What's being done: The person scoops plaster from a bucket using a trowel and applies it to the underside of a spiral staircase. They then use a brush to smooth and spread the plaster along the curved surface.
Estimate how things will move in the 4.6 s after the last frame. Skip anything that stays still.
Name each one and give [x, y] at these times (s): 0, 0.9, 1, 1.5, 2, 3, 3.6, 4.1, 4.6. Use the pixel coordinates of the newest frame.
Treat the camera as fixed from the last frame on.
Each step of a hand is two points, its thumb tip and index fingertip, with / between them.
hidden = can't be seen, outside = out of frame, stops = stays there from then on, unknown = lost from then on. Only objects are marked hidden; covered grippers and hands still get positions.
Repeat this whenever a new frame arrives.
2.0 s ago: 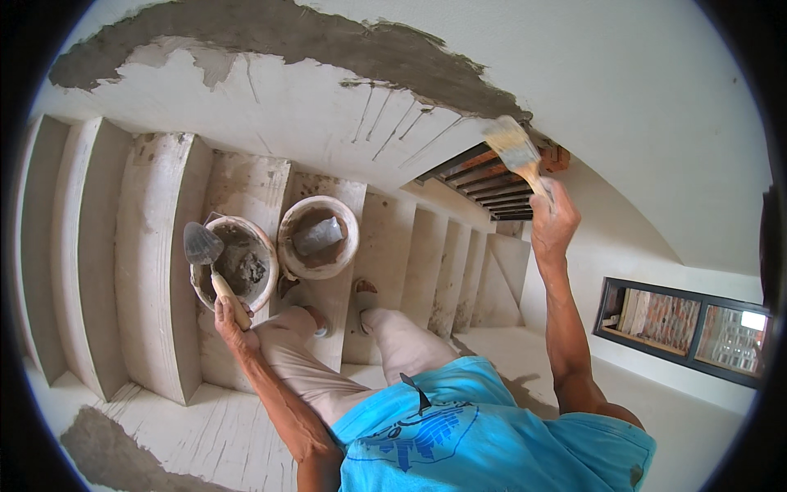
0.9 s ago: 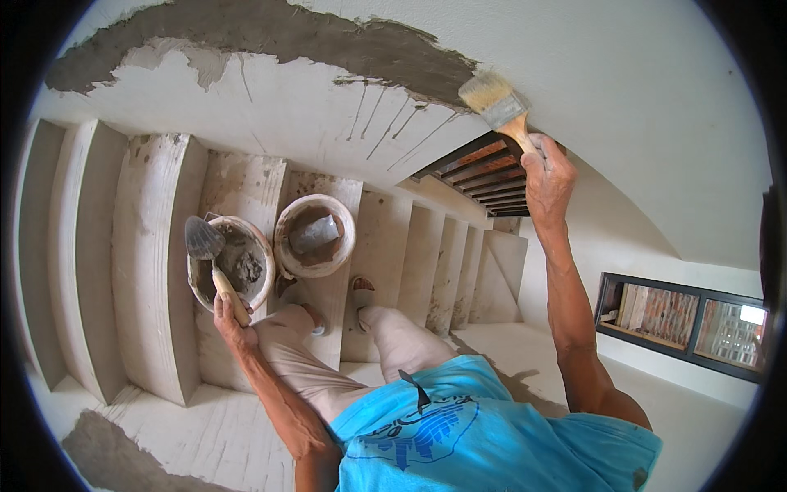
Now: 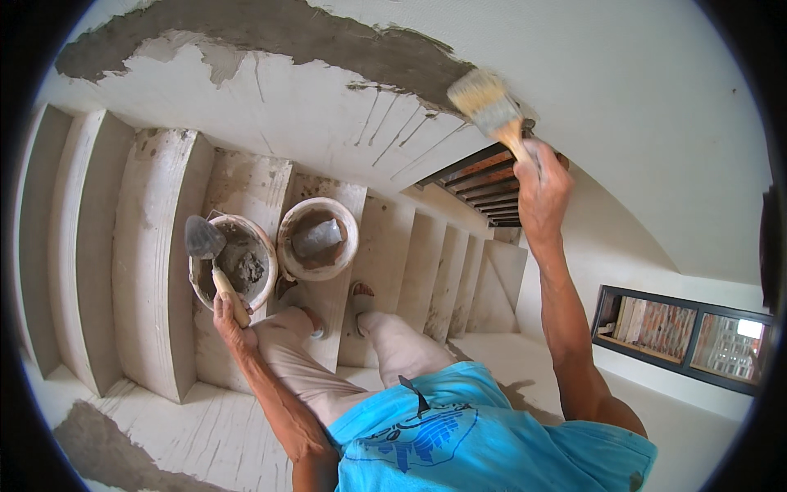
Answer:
wooden-handled paintbrush: [497, 118] [504, 149] [484, 129] [491, 132] [495, 136] [553, 166] [538, 171] [371, 230] [333, 226]
wooden-handled metal trowel: [214, 261] [213, 262] [215, 258] [216, 260] [218, 257] [219, 256] [218, 256] [217, 266] [210, 283]
left hand: [227, 296]/[226, 286] [226, 296]/[228, 287] [228, 293]/[229, 284] [227, 294]/[229, 285] [230, 292]/[231, 282] [230, 291]/[231, 281] [230, 290]/[231, 280] [231, 295]/[232, 285] [229, 311]/[230, 302]
right hand: [528, 162]/[524, 149] [528, 189]/[527, 176] [512, 168]/[511, 157] [519, 172]/[519, 159] [525, 176]/[523, 163] [572, 203]/[572, 192] [558, 206]/[559, 195] [401, 246]/[395, 237] [350, 230]/[345, 226]

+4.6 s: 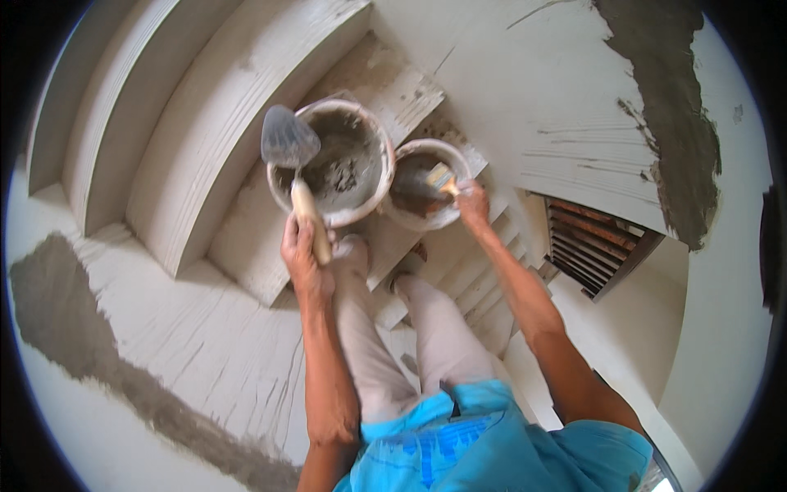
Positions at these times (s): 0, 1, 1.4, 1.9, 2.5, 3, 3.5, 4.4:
wooden-handled paintbrush: [445, 182] [444, 194] [468, 195] [555, 8] [584, 48] [653, 78] [650, 97] [655, 143]
wooden-handled metal trowel: [298, 173] [326, 166] [313, 157] [311, 152] [320, 146] stops
left hand: [308, 220]/[309, 207] [330, 208]/[331, 197] [320, 198]/[324, 189] [316, 194]/[319, 184] [323, 189]/[327, 179] stops
right hand: [460, 197]/[456, 189] [456, 217]/[455, 203] [473, 234]/[470, 227] [550, 81]/[545, 69] [594, 120]/[567, 112] [640, 146]/[623, 127] [643, 162]/[623, 145] [643, 197]/[624, 179]

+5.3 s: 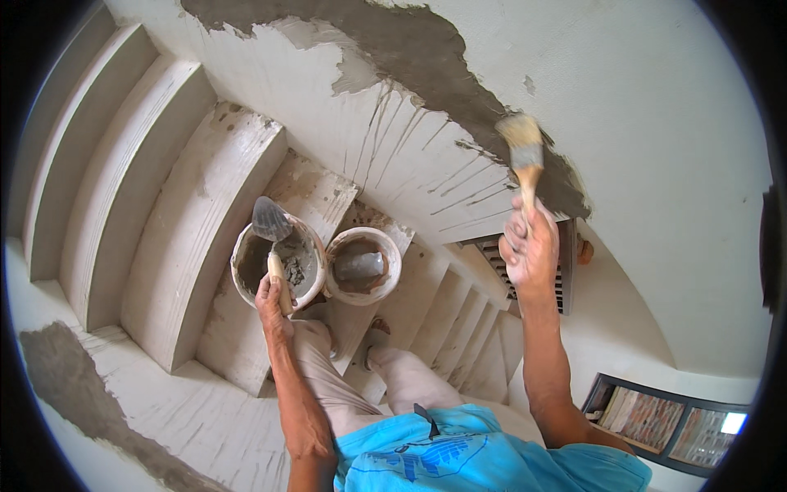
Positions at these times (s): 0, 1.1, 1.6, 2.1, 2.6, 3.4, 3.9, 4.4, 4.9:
wooden-handled paintbrush: [526, 157] [496, 121] [501, 128] [506, 133] [539, 166] [524, 150] [534, 177] [536, 190] [544, 199]
wooden-handled metal trowel: [273, 246] [279, 244] [284, 249] [286, 242] [286, 243] [291, 242] [289, 242] stops
right hand: [532, 203]/[514, 200] [524, 174]/[524, 157] [525, 188]/[526, 169] [528, 188]/[529, 168] [548, 220]/[548, 203] [542, 207]/[535, 197] [549, 224]/[543, 212] [551, 233]/[545, 222] [551, 244]/[551, 229]

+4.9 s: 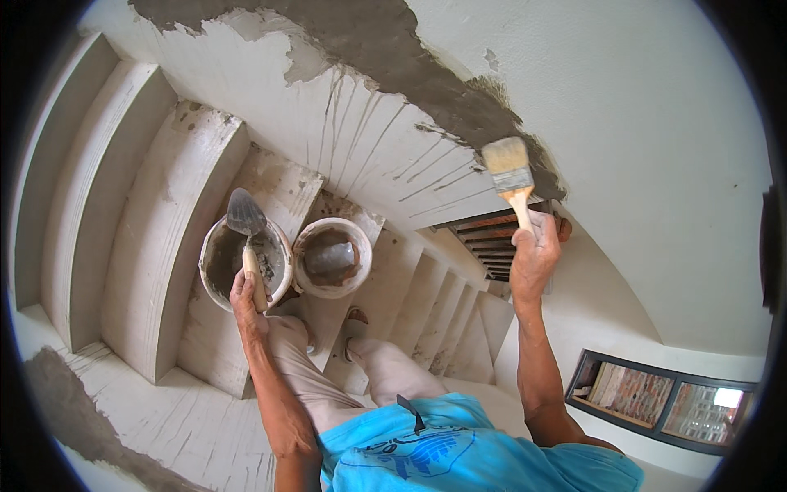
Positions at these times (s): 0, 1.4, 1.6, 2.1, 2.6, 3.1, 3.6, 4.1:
wooden-handled paintbrush: [513, 180] [501, 180] [468, 156] [465, 141] [476, 137] [475, 129] [468, 138] [457, 150]
right hand: [522, 228]/[522, 212] [511, 224]/[514, 212] [490, 207]/[494, 191] [492, 194]/[493, 177] [496, 194]/[497, 178] [494, 189]/[490, 177] [490, 188]/[484, 182] [487, 195]/[479, 191]

